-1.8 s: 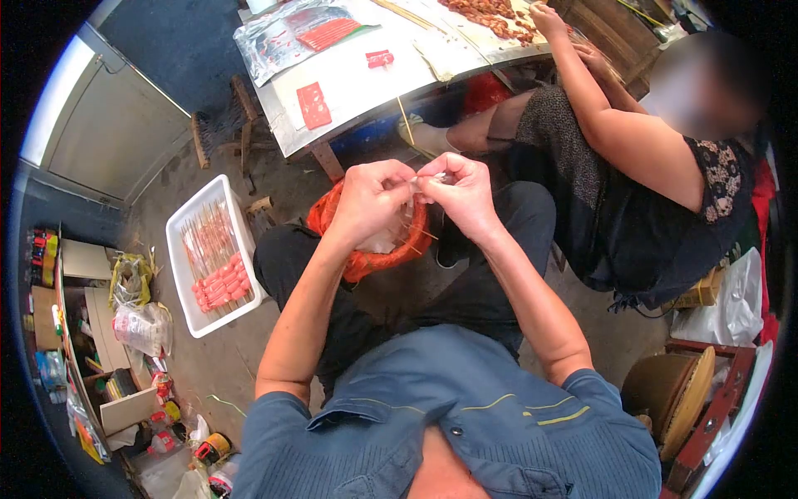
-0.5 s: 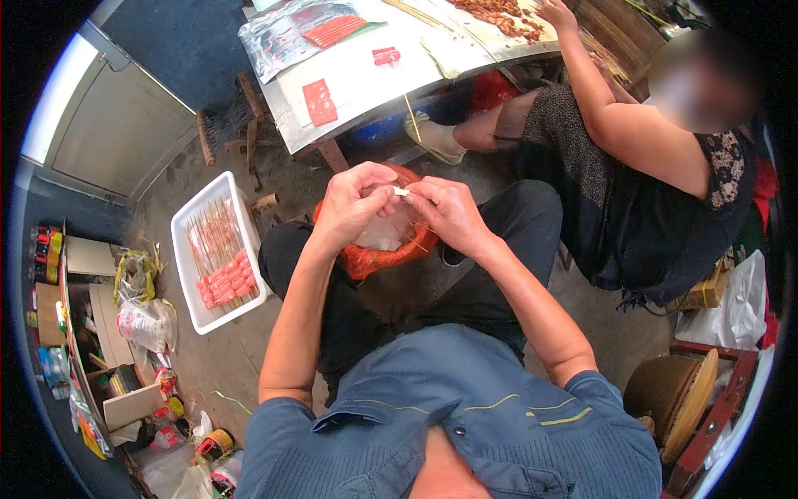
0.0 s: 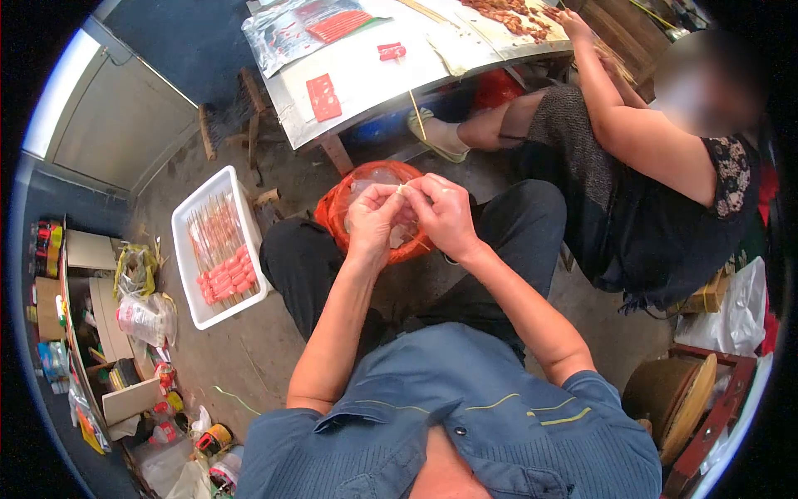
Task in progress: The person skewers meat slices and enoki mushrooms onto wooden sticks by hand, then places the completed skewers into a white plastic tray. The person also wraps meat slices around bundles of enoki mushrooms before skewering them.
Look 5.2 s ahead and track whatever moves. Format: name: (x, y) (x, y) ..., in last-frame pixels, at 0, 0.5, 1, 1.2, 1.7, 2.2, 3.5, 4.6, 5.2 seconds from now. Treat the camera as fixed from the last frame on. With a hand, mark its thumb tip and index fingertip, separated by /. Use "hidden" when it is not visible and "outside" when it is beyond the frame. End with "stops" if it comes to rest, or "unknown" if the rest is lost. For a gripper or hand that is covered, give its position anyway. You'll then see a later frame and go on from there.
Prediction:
small bundle of enoki mushrooms: (400, 188) (399, 194) (409, 201) (413, 201) (405, 188) (412, 194) hidden hidden hidden
left hand: (399, 192)/(401, 191) (400, 196)/(409, 194) (398, 198)/(401, 194) (395, 198)/(398, 193) (386, 192)/(391, 189) (401, 195)/(403, 194) (383, 183)/(388, 177) (320, 110)/(320, 106) (321, 120)/(319, 118)
right hand: (407, 191)/(409, 190) (411, 197)/(412, 188) (410, 206)/(404, 194) (412, 205)/(411, 197) (409, 202)/(407, 184) (417, 192)/(415, 190) (391, 183)/(394, 185) (334, 111)/(332, 108) (334, 123)/(334, 117)

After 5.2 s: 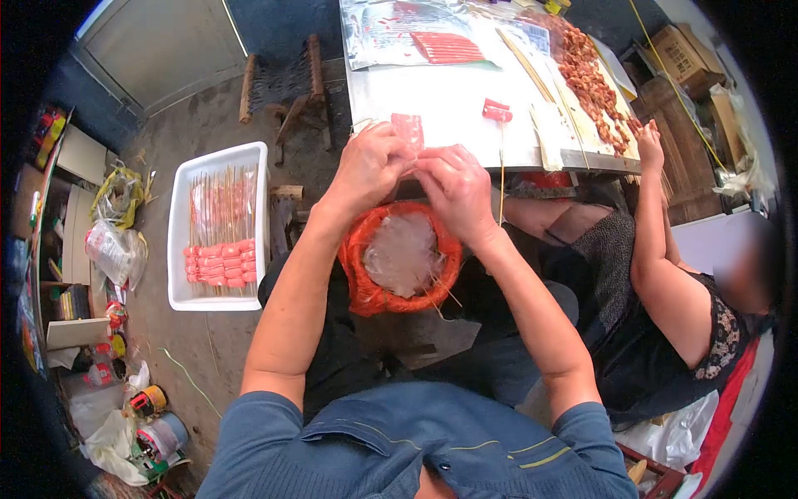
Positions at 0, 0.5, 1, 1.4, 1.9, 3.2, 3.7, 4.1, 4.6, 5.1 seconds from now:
thin red meat slice: (407, 133) (407, 130) (406, 130) (406, 127) (403, 122) hidden (419, 132) (425, 144) (417, 121) (402, 112)
wooden skewer with meat rolls: (497, 114) (497, 114) (497, 114) (497, 114) (497, 114) (497, 114) (497, 114) (497, 114) (497, 114) (473, 145)
left hand: (407, 160)/(405, 156) (409, 155)/(406, 152) (406, 157)/(407, 148) (409, 149)/(404, 142) (407, 141)/(407, 133) (412, 147)/(406, 142) (411, 131)/(411, 122) (429, 152)/(431, 136) (416, 128)/(417, 115) (408, 116)/(404, 106)
right hand: (422, 173)/(425, 166) (423, 162)/(428, 154) (419, 159)/(420, 151) (421, 157)/(420, 146) (418, 140)/(417, 130) (424, 143)/(422, 138) (422, 137)/(423, 124) (440, 147)/(442, 140) (497, 133)/(506, 136) (482, 171)/(484, 172)

